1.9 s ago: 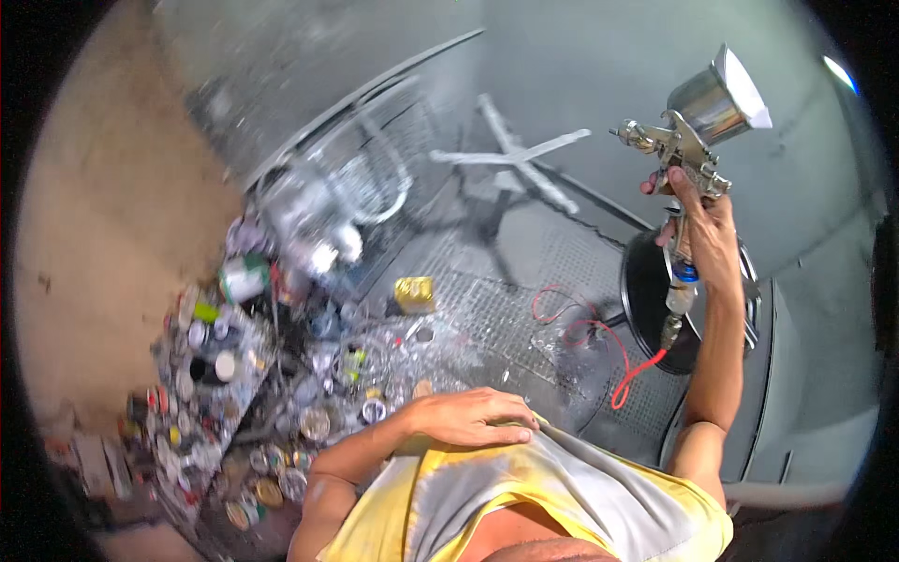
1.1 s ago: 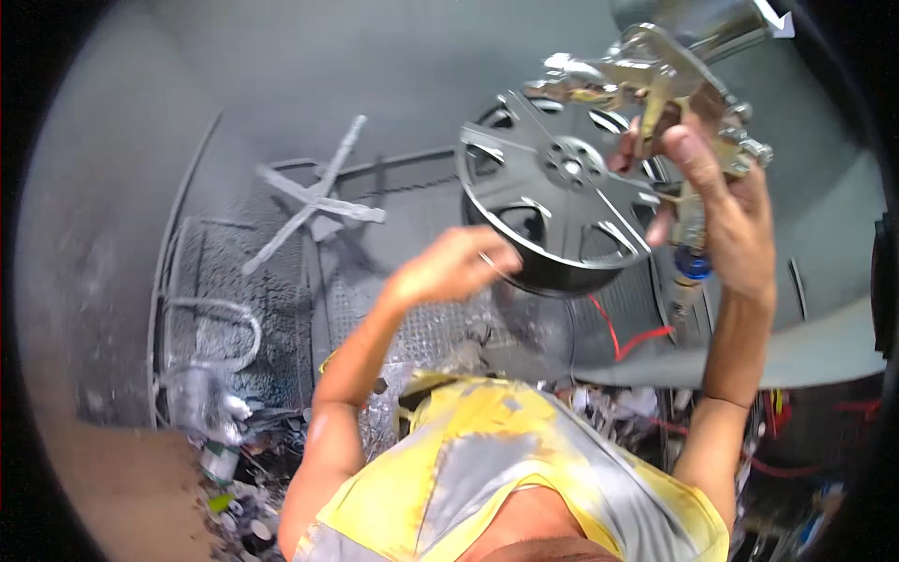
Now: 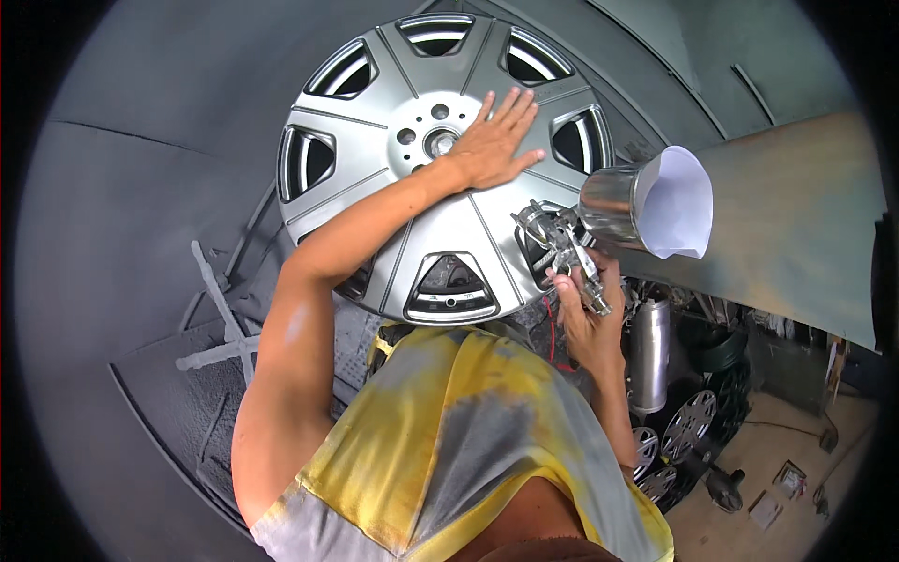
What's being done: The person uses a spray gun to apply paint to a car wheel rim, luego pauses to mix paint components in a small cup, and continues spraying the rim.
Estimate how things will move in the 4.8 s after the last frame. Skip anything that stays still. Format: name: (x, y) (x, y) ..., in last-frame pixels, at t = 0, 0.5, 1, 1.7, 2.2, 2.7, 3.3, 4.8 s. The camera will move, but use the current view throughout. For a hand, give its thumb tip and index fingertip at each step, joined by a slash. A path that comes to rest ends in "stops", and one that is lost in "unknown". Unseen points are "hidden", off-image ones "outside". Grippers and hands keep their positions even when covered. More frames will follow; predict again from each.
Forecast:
shiny silver spray gun with white paper cone: (583, 239) (597, 234) (628, 242) (607, 250) (704, 114) (721, 126) (711, 246) (686, 347)
red air hose: (553, 337) (578, 347) (594, 339) (608, 365) (606, 374) (610, 374) (600, 362) (582, 354)
left hand: (540, 153)/(530, 101) (513, 75)/(490, 33) (591, 110)/(576, 73) (382, 207)/(354, 167) (371, 269)/(384, 262) (355, 251)/(367, 247) (373, 245)/(384, 245) (421, 313)/(419, 320)
right hand: (556, 279)/(573, 258) (567, 265)/(594, 238) (603, 277)/(627, 248) (608, 294)/(610, 253) (698, 133)/(691, 114) (714, 149)/(710, 129) (702, 264)/(710, 240) (683, 375)/(690, 351)

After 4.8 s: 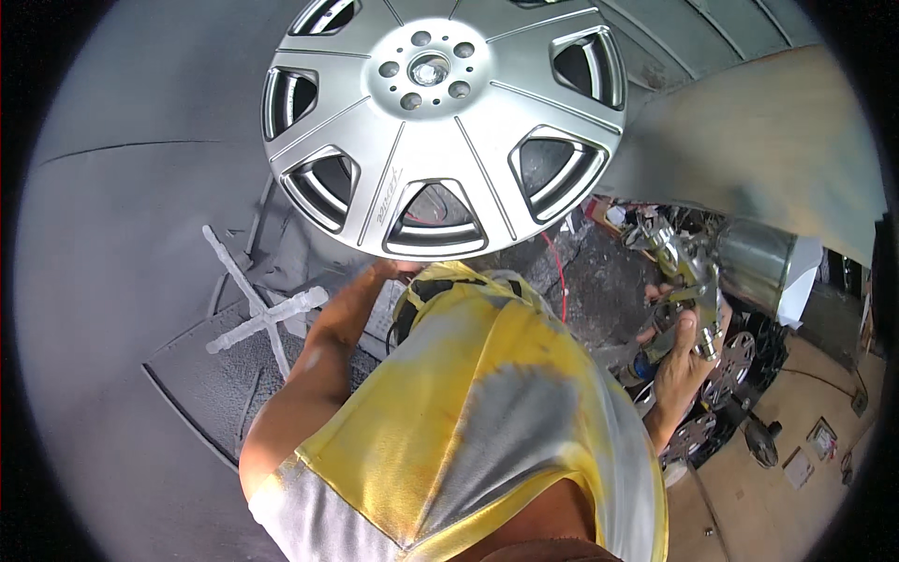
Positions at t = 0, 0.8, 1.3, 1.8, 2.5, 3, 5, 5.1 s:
shiny silver spray gun with white paper cone: (695, 274) (691, 423) (706, 451) (675, 442) (650, 492) (653, 480) (580, 374) (584, 376)
silver-gray car wheel rim: (438, 96) (682, 467) hidden hidden hidden hidden hidden hidden
red air hose: (562, 281) (640, 442) (737, 429) (627, 421) (712, 440) (703, 435) (503, 380) (504, 378)
left hand: (425, 256)/(426, 264) (676, 430)/(669, 422) (715, 449)/(688, 456) (681, 447)/(667, 440) (659, 492)/(640, 485) (663, 479)/(641, 472) (575, 370)/(576, 362) (578, 372)/(583, 364)
right hand: (691, 310)/(701, 280) (680, 454)/(701, 447) (666, 470)/(675, 475) (608, 437)/(606, 435) (601, 450)/(595, 450) (599, 444)/(593, 445) (484, 383)/(480, 383) (482, 381)/(477, 382)

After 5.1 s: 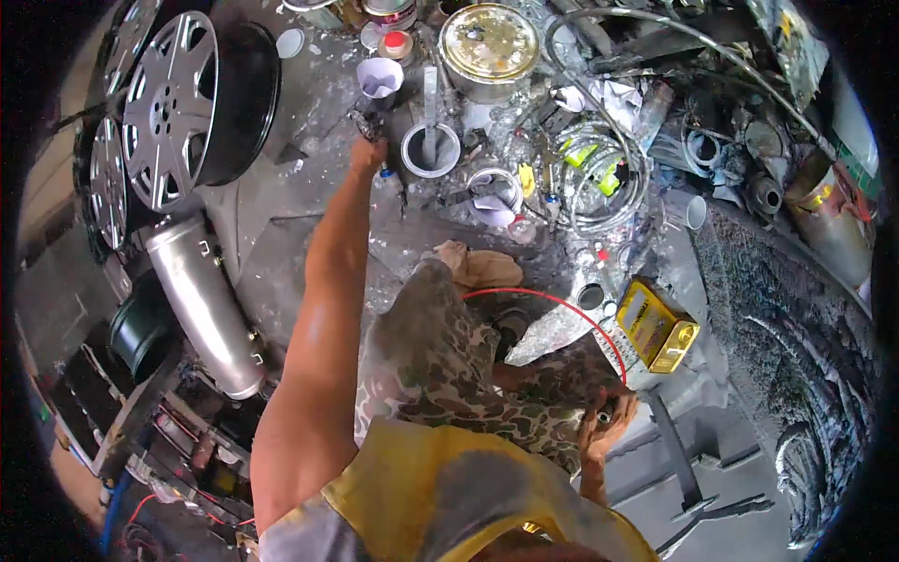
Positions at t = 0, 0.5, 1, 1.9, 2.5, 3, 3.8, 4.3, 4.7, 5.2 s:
paint-stained spray gun with red nozzle: (476, 129) (476, 129) (476, 129) (476, 129) (534, 115) (561, 127) (639, 232) (660, 269) (678, 320) (670, 338)
red air hose: (562, 303) (539, 339) (509, 404) (536, 370) (558, 354) (553, 351) (542, 367) (530, 356) (553, 375) (547, 369)
paint-stained white paper strainer: hidden hidden hidden hidden (555, 75) (587, 62) hidden hidden (745, 307) (708, 422)
left hand: (386, 136)/(376, 143) outside (615, 223)/(614, 223) (563, 256)/(551, 260) (541, 152)/(518, 133) (577, 151)/(570, 146) (664, 243)/(643, 242) (668, 277)/(656, 264) (651, 323)/(645, 314) (641, 342)/(639, 322)
right hand: (601, 400)/(612, 392) (542, 441)/(551, 439) (527, 470)/(545, 464) (591, 392)/(599, 378) (616, 334)/(622, 316) (612, 310)/(615, 289) (575, 333)/(579, 321) (582, 354)/(563, 347) (691, 418)/(715, 416) (683, 435)/(691, 428)

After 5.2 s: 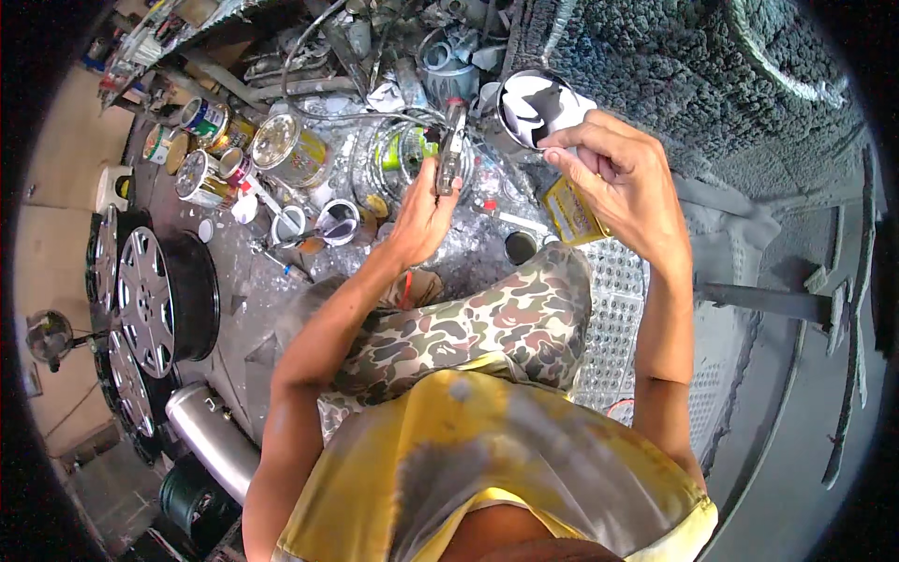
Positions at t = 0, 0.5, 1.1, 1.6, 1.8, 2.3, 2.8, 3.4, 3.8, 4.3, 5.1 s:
paint-stained spray gun with red nozzle: (457, 140) (467, 153) (467, 149) (277, 53) (81, 93) hidden hidden hidden hidden hidden hidden
red air hose: (406, 288) (405, 291) (400, 293) (274, 303) (139, 384) hidden hidden hidden hidden hidden hidden
paint-stained white paper strainer: (545, 107) (578, 123) (556, 120) outside hidden hidden hidden hidden hidden hidden hidden
left hand: (456, 179)/(450, 174) (463, 194)/(454, 181) (465, 192)/(455, 187) (325, 111)/(341, 124) (131, 138)/(156, 143) unknown
right hand: (559, 161)/(559, 146) (615, 157)/(615, 144) (566, 174)/(561, 146) (405, 55)/(404, 48) (222, 3)/(219, 22) unknown

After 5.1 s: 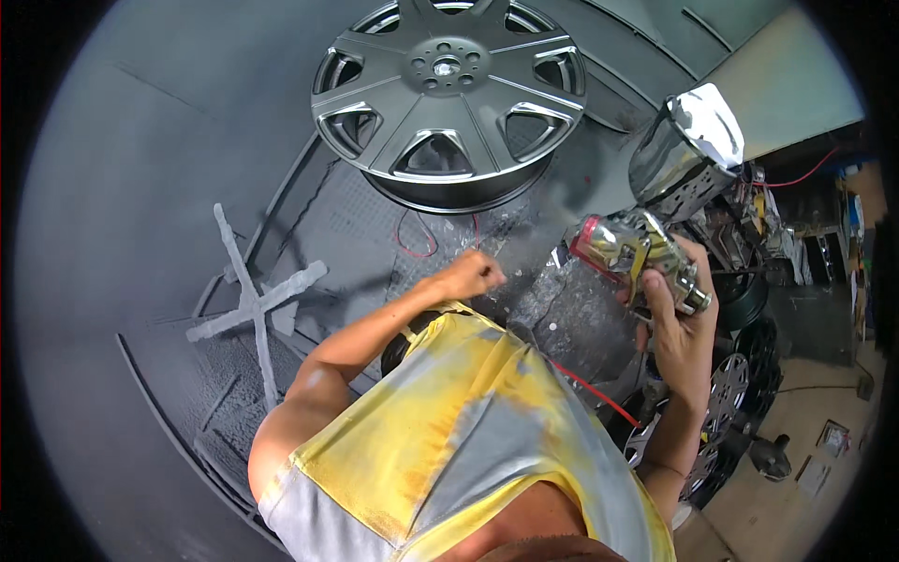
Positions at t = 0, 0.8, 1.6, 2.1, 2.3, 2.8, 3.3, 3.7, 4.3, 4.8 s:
paint-stained spray gun with red nozzle: (653, 246) (633, 153) (618, 97) (550, 71) (539, 45) (582, 6) (527, 17) outside (530, 61) outside
silver-gray car wheel rim: (447, 91) (446, 92) (451, 97) (443, 86) (449, 98) (456, 109) (462, 105) (453, 96) stops
red air hose: (590, 389) (550, 314) (526, 269) (491, 224) (478, 203) (474, 199) (461, 184) (487, 219) (467, 253) (480, 211)
paint-stained white paper strainer: (708, 124) (664, 55) (645, 7) outside outside outside outside outside outside hidden
left hand: (500, 280)/(500, 278) (406, 204)/(430, 210) (366, 164)/(377, 163) (429, 238)/(440, 243) (412, 245)/(420, 250) (352, 160)/(360, 163) (343, 138)/(352, 139) (380, 186)/(392, 183) (378, 193)/(392, 190) (447, 235)/(457, 240)
right hand: (646, 271)/(657, 237) (622, 164)/(626, 151) (606, 103)/(612, 99) (540, 83)/(549, 82) (530, 53)/(542, 53) (570, 17)/(579, 21) (517, 23)/(525, 31) (545, 0)/(555, 7) (522, 72)/(525, 70) outside

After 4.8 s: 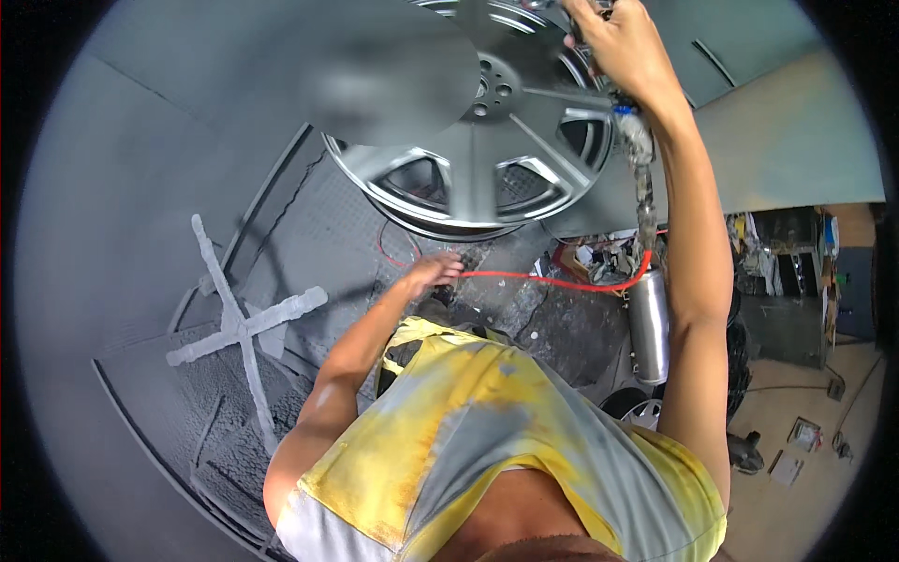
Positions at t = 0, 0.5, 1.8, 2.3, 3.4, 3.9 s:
paint-stained spray gun with red nozzle: (590, 17) (694, 114) (565, 91) (623, 114) (665, 191) (581, 202)
red air hose: (548, 281) (559, 321) (510, 347) (536, 341) (533, 378) (510, 355)
paint-stained white paper strainer: hidden hidden hidden (640, 4) (717, 112) (620, 86)
left hand: (447, 255)/(457, 260) (429, 236)/(437, 244) (370, 200)/(384, 197) (481, 248)/(490, 249) (488, 272)/(494, 274) (401, 261)/(410, 265)
right hand: outside (680, 112)/(687, 113) (548, 116)/(553, 103) (610, 128)/(607, 122) (646, 198)/(655, 190) (567, 230)/(581, 207)

